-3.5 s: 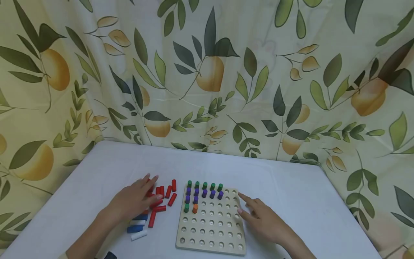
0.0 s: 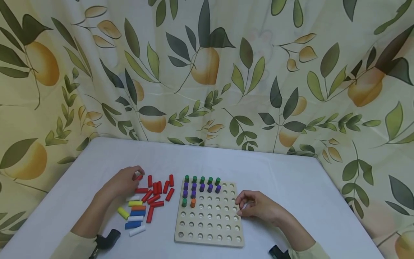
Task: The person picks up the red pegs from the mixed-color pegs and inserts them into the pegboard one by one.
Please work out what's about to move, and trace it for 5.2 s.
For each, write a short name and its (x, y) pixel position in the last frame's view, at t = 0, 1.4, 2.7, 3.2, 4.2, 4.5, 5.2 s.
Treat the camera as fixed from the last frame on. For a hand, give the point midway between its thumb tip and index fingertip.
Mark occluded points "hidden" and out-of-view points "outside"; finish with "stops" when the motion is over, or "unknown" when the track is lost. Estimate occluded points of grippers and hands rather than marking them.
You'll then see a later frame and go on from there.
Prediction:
red peg: (139, 178) (147, 167) (183, 166) (198, 168) (217, 172) (222, 172) (229, 174)
left hand: (150, 181) (157, 172) (192, 169) (207, 171) (227, 174) (231, 175) (239, 176)

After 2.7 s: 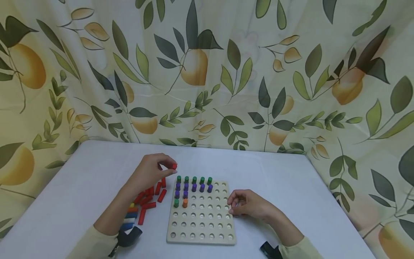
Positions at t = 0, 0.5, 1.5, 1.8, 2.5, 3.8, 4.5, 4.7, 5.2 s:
red peg: (174, 166) (189, 168) (209, 171) (213, 171) (220, 173) (219, 176) stops
left hand: (184, 169) (199, 170) (218, 173) (222, 174) (230, 175) (228, 178) stops

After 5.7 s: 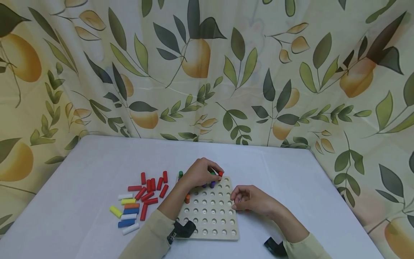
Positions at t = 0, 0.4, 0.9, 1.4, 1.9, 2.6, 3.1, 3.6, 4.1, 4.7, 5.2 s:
left hand: (230, 175) (230, 177) (230, 177) (230, 177) (230, 177) (229, 177) (229, 177) (230, 177) (228, 176) (217, 172) (207, 169)

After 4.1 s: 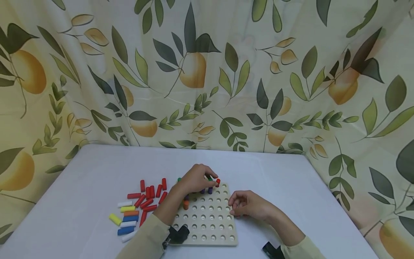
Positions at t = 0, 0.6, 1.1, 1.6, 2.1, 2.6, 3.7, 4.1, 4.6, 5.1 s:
left hand: (225, 181) (215, 177) (205, 174) (195, 175) (188, 175) (182, 175) (176, 180) (176, 182) (176, 184) (177, 185)

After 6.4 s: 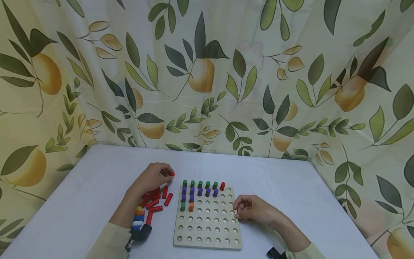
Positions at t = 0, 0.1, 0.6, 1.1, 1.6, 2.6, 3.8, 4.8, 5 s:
red peg: (171, 174) (171, 173) (170, 172) (172, 172) (176, 172) (191, 169) (213, 171) (225, 176) (227, 177)
left hand: (181, 177) (180, 176) (180, 175) (181, 175) (185, 175) (200, 171) (223, 174) (233, 178) (235, 179)

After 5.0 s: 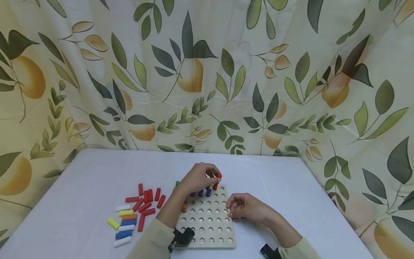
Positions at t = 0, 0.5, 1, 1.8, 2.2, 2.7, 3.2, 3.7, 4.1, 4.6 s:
red peg: (219, 176) (222, 177) (225, 179) (224, 182) stops
left hand: (227, 178) (230, 179) (234, 180) (233, 183) stops

